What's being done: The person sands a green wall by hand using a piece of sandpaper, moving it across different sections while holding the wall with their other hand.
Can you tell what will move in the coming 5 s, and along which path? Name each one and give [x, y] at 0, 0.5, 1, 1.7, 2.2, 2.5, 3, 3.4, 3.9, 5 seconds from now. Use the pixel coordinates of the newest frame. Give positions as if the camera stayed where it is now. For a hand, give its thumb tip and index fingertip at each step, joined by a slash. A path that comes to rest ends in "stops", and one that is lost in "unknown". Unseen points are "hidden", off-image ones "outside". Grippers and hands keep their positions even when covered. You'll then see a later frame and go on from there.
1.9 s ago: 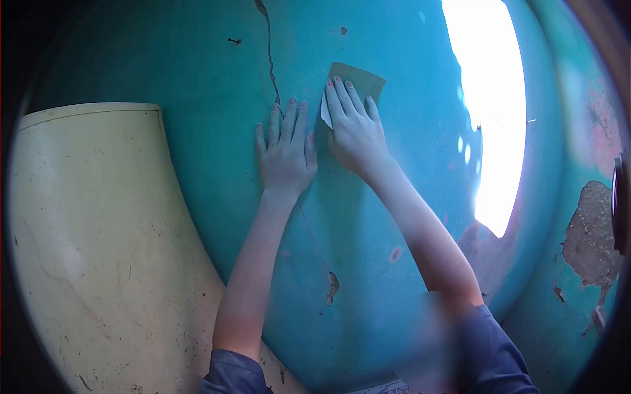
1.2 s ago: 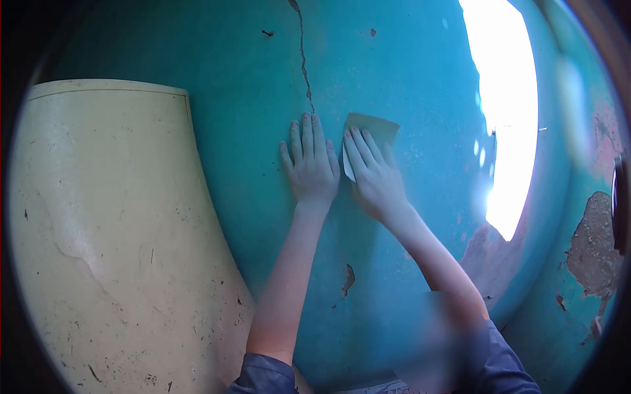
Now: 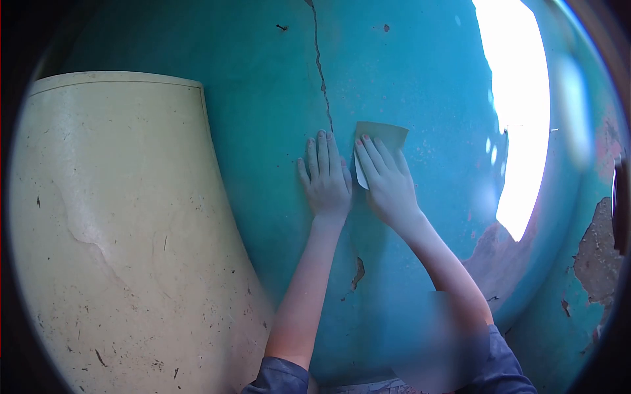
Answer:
sheet of sandpaper: [380, 155] [403, 176] [409, 152] [395, 207] [384, 199] [366, 164] [371, 166] [368, 161] [404, 176] [425, 199]
left hand: [340, 163]/[329, 135] [343, 166]/[337, 137] [349, 170]/[345, 142] [353, 178]/[351, 158] [339, 174]/[333, 154] [333, 176]/[331, 154] [333, 176]/[331, 155] [334, 176]/[333, 155] [347, 178]/[350, 156] [351, 182]/[350, 156]
right hand: [373, 172]/[363, 138] [392, 198]/[389, 164] [396, 175]/[396, 138] [385, 224]/[381, 192] [376, 215]/[367, 185] [360, 186]/[350, 157] [364, 187]/[357, 157] [361, 182]/[354, 151] [399, 200]/[390, 167] [413, 221]/[415, 183]

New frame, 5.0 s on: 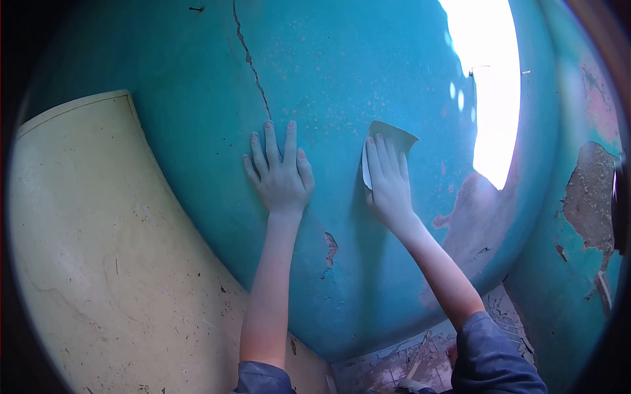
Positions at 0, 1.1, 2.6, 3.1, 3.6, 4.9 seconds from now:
sheet of sandpaper: [387, 158] [419, 140] [429, 186] [409, 216] [431, 224] [449, 227]
right hand: [378, 184]/[373, 142] [414, 165]/[402, 132] [419, 209]/[413, 178] [388, 229]/[396, 204] [418, 229]/[434, 213] [434, 236]/[445, 222]

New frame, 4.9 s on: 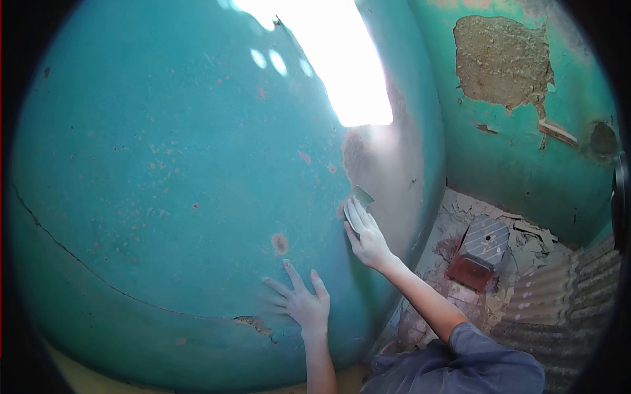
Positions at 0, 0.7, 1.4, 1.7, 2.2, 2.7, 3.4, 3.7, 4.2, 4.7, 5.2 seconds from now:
sheet of sandpaper: [359, 207] [362, 167] [358, 161] [364, 165] [362, 159] [353, 164] [345, 180] [340, 173] [328, 164] [332, 157] [324, 163]
left hand: [312, 274]/[279, 262] [330, 256]/[296, 254] [358, 212]/[330, 214] [360, 210]/[332, 214] [360, 214]/[333, 215] [345, 226]/[315, 226] [316, 261]/[283, 260] [320, 263]/[286, 260] [320, 265]/[293, 259] stops
right hand: [348, 227]/[351, 204] [351, 188]/[351, 161] [355, 189]/[347, 156] [359, 192]/[350, 159] [359, 189]/[347, 154] [349, 200]/[337, 162] [328, 217]/[339, 175] [320, 214]/[331, 170] [309, 210]/[316, 162] [317, 191]/[324, 151] [307, 208]/[310, 160]

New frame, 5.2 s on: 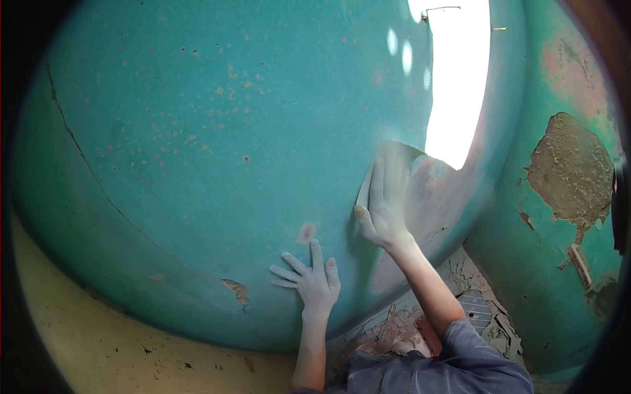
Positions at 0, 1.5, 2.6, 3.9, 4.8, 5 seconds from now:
sheet of sandpaper: [389, 177] [302, 258] [359, 258] [282, 271] [353, 241] [291, 255]
left hand: [329, 262]/[305, 242] [333, 233]/[297, 240] [385, 241]/[357, 249] [311, 248]/[280, 255] [383, 225]/[353, 226] [332, 232]/[296, 237]
right hand: [350, 210]/[378, 167] [407, 185]/[392, 181] [404, 189]/[392, 185] stops

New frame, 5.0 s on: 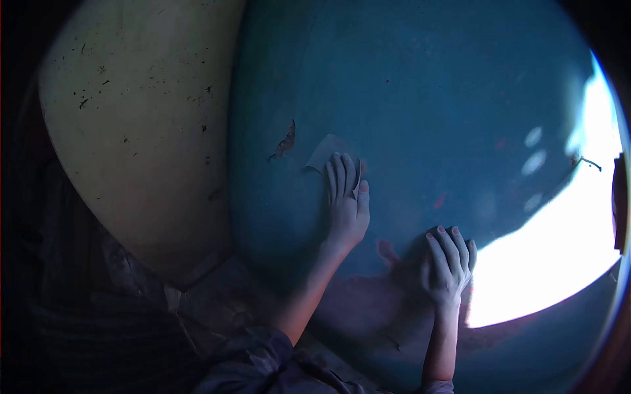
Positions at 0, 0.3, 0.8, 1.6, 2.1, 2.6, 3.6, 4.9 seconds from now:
sheet of sandpaper: [335, 164] [360, 217] [375, 246] [334, 171] [344, 173] [378, 184] [371, 127] [455, 175]
left hand: [367, 192]/[351, 165] [386, 238]/[375, 209] [398, 263]/[384, 234] [365, 191]/[347, 164] [380, 199]/[363, 165] [386, 219]/[396, 180] [328, 121]/[374, 111] unknown
right hand: [433, 253]/[432, 236] [433, 253]/[432, 236] [434, 252]/[434, 236] [435, 252]/[434, 236] [434, 253]/[434, 238] [420, 250]/[425, 230] [346, 161]/[375, 133] [428, 178]/[459, 138]

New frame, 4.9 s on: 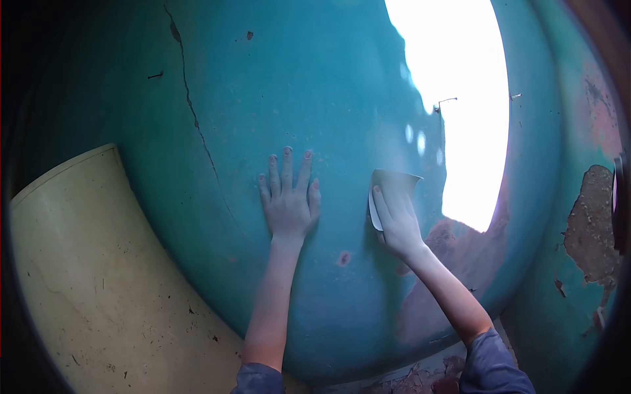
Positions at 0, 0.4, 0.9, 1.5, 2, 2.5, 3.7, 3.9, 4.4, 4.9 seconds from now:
sheet of sandpaper: [393, 201] [395, 159] [410, 153] [410, 180] [403, 178] [387, 153] [358, 209] [349, 165] [335, 215] [326, 218]
right hand: [382, 218]/[376, 184] [386, 185]/[380, 148] [401, 178]/[394, 141] [405, 204]/[399, 170] [396, 201]/[388, 166] [381, 184]/[371, 142] [355, 228]/[345, 192] [346, 199]/[333, 161] [334, 236]/[319, 204] [323, 237]/[307, 207]

